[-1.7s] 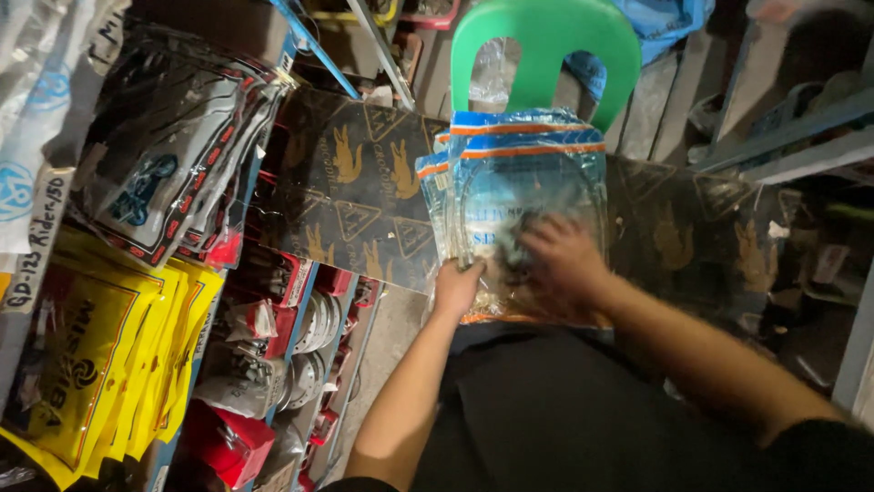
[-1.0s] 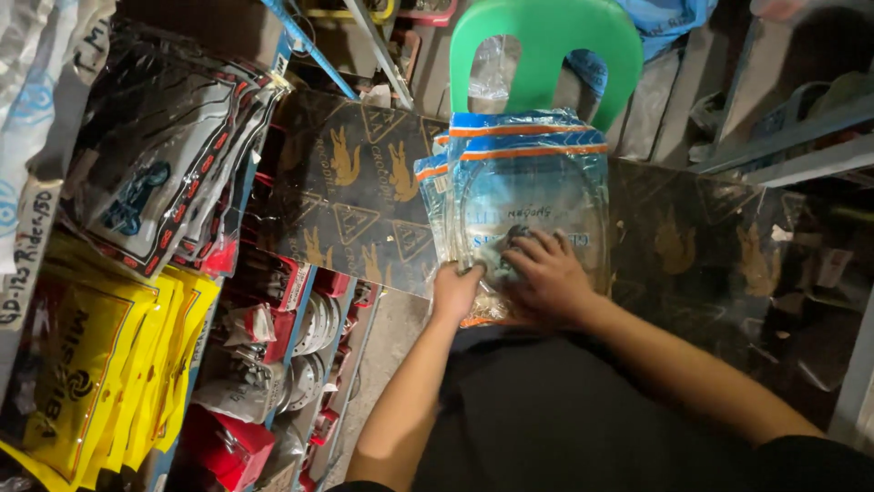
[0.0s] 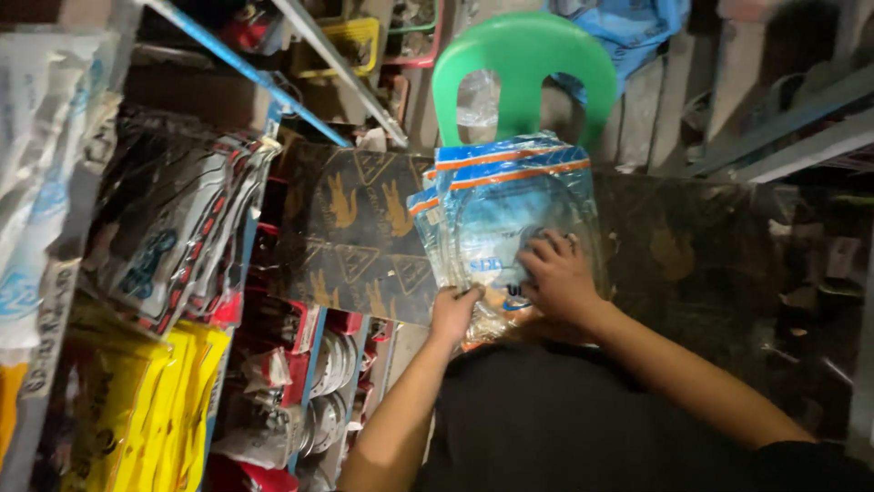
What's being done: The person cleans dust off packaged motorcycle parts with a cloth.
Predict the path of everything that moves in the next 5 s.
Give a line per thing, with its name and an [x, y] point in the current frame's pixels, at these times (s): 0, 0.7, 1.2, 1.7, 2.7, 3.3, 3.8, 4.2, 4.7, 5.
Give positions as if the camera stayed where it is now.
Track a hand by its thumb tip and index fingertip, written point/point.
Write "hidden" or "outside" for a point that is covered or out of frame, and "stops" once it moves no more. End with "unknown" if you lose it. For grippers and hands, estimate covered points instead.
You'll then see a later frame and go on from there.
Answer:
small grey-green cloth: [538, 246] [536, 240] [522, 268] [524, 265] [525, 266] [523, 250] [524, 238] [542, 230] [540, 225] [518, 265]
left hand: [480, 288]/[477, 293] [480, 291]/[479, 300] [477, 290]/[478, 293] [478, 288]/[480, 293] [477, 289]/[480, 291] [478, 289]/[480, 289] [477, 289]/[479, 287] [495, 294]/[468, 257] [499, 295]/[480, 250] [527, 320]/[507, 255]
right hand: [528, 286]/[523, 257] [525, 280]/[526, 248] [526, 300]/[518, 266] [524, 299]/[519, 266] [523, 298]/[519, 266] [518, 283]/[514, 252] [520, 273]/[513, 242] [527, 272]/[521, 240] [536, 268]/[526, 234] [510, 283]/[511, 263]

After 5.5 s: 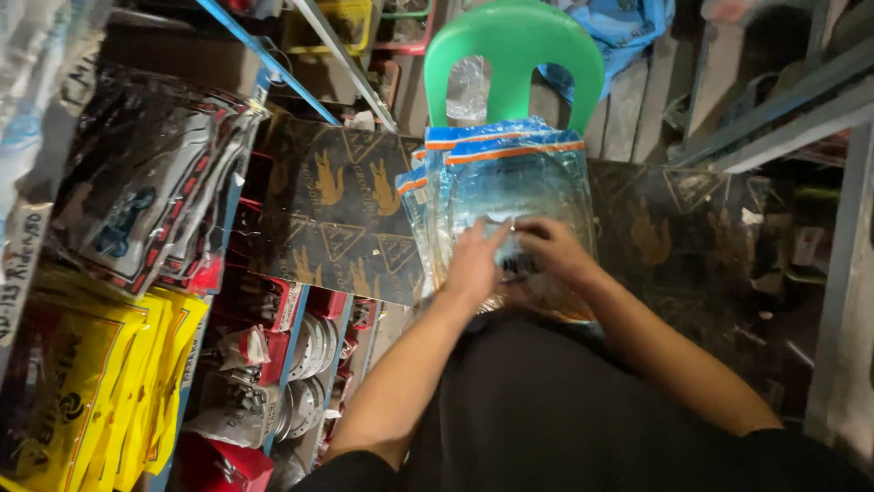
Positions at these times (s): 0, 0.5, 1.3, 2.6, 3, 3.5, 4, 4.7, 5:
small grey-green cloth: [508, 249] [508, 247] [507, 251] [491, 225] [505, 232] [478, 167] [517, 208] [557, 215] [458, 134]
left hand: [491, 275]/[510, 219] [495, 255]/[501, 218] [502, 284]/[513, 246] [500, 251]/[499, 206] [511, 265]/[510, 223] [485, 204]/[485, 164] [521, 224]/[528, 186] [536, 246]/[550, 208] [469, 153]/[452, 122]
right hand: [519, 240]/[515, 227] [533, 251]/[535, 222] [536, 251]/[539, 222] [540, 266]/[543, 233] [540, 275]/[535, 241] [537, 273]/[538, 241] [554, 264]/[573, 224] [554, 267]/[565, 239] [554, 264]/[564, 231]

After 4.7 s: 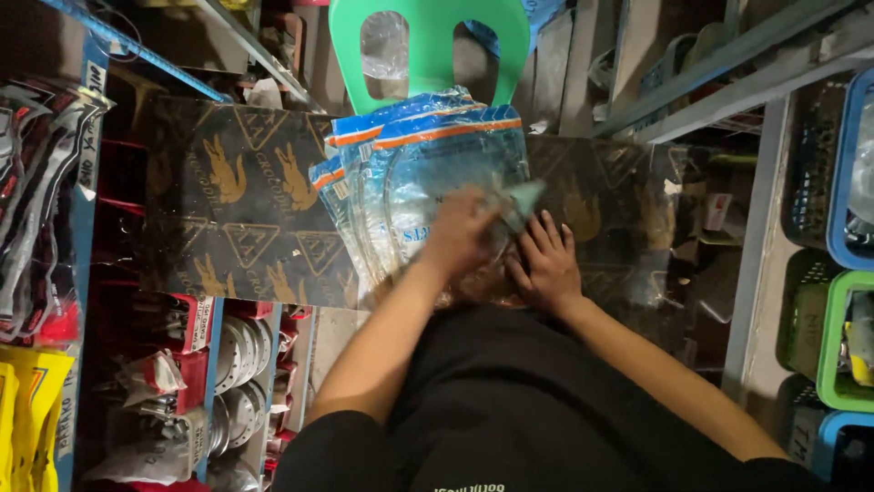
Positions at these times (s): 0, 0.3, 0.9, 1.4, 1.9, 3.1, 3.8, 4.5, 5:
small grey-green cloth: [511, 206] [401, 119] [521, 141] [514, 219] [514, 218] [419, 216] [437, 213] [485, 223] [465, 203]
left hand: [490, 239]/[503, 200] [414, 140]/[393, 106] [509, 177]/[523, 148] [505, 248]/[511, 220] [519, 232]/[522, 221] [428, 238]/[418, 212] [446, 244]/[435, 217] [485, 247]/[472, 195] [470, 234]/[459, 198]
right hand: [510, 260]/[520, 230] [510, 258]/[519, 223] [511, 259]/[520, 225] [510, 263]/[524, 237] [513, 261]/[521, 232] [510, 257]/[521, 228] [509, 258]/[519, 224] [493, 253]/[503, 214] [473, 239]/[465, 195]

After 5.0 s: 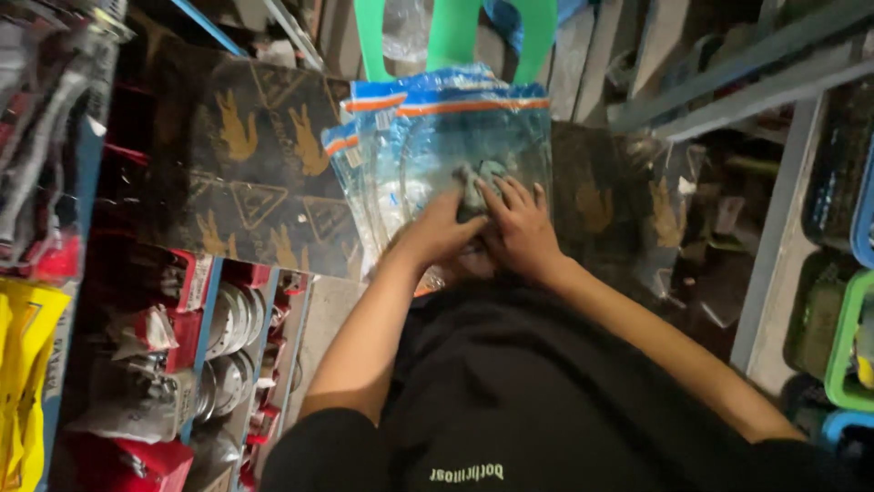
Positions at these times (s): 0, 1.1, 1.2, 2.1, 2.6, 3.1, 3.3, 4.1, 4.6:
small grey-green cloth: [479, 190] [464, 220] [469, 221] [468, 212] [469, 214] [470, 216] [469, 225] [459, 211] [448, 241]
left hand: [482, 221]/[473, 185] [459, 204]/[459, 200] [460, 205]/[463, 198] [464, 206]/[461, 207] [463, 208]/[457, 206] [466, 211]/[459, 208] [464, 227]/[457, 222] [428, 183]/[420, 180] [436, 186]/[422, 190]
right hand: [485, 227]/[480, 182] [494, 233]/[464, 213] [497, 225]/[475, 200] [493, 226]/[471, 200] [490, 231]/[471, 207] [487, 236]/[471, 205] [479, 253]/[468, 221] [500, 213]/[471, 184] [481, 264]/[467, 226]

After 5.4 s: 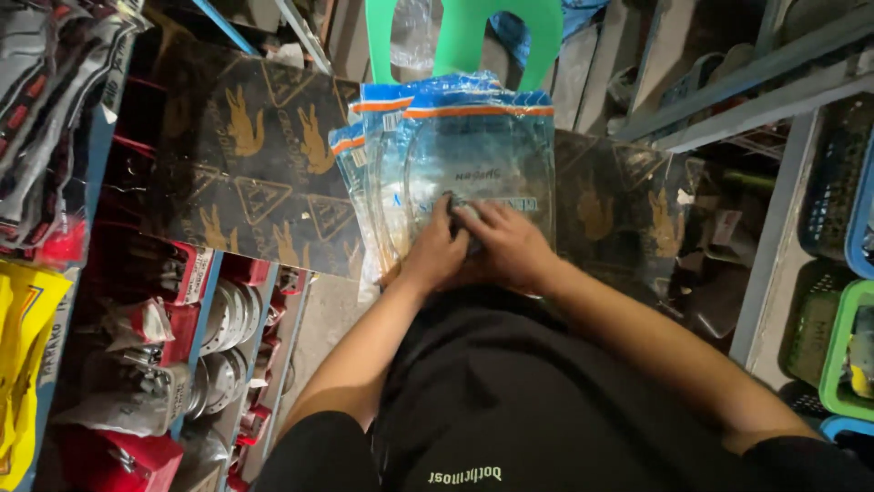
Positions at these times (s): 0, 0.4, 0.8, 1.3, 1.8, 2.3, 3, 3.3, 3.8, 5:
small grey-green cloth: [463, 221] [463, 236] [518, 169] [461, 242] [449, 230] [517, 171] [532, 162] [484, 133] [502, 105] [463, 119]
left hand: [466, 222]/[450, 191] [435, 215]/[402, 179] [436, 213]/[404, 178] [434, 218]/[401, 178] [433, 216]/[401, 176] [432, 210]/[399, 175] [436, 208]/[404, 174] [442, 211]/[410, 174] [443, 213]/[413, 179] [451, 210]/[412, 178]
right hand: [481, 247]/[465, 203] [486, 250]/[475, 212] [529, 203]/[515, 162] [486, 254]/[462, 230] [458, 280]/[450, 237] [524, 205]/[520, 161] [547, 196]/[530, 167] [492, 168]/[476, 149] [504, 143]/[495, 106] [469, 167]/[467, 105]

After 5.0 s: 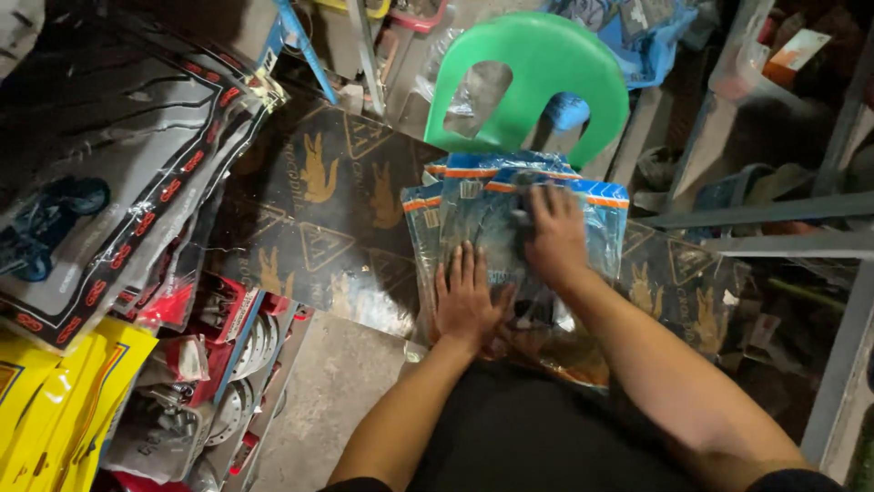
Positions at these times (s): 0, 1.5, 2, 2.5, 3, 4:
small grey-green cloth: [533, 198] [580, 230] [512, 263] [556, 322] [572, 207] [514, 287]
left hand: [512, 284]/[476, 247] [515, 288]/[485, 255] [517, 292]/[481, 249] [515, 288]/[482, 251] [514, 289]/[480, 252] [509, 304]/[507, 263]
right hand: [532, 243]/[540, 186] [562, 264]/[576, 220] [513, 301]/[509, 260] [564, 347]/[566, 329] [568, 238]/[567, 204] [516, 293]/[516, 267]

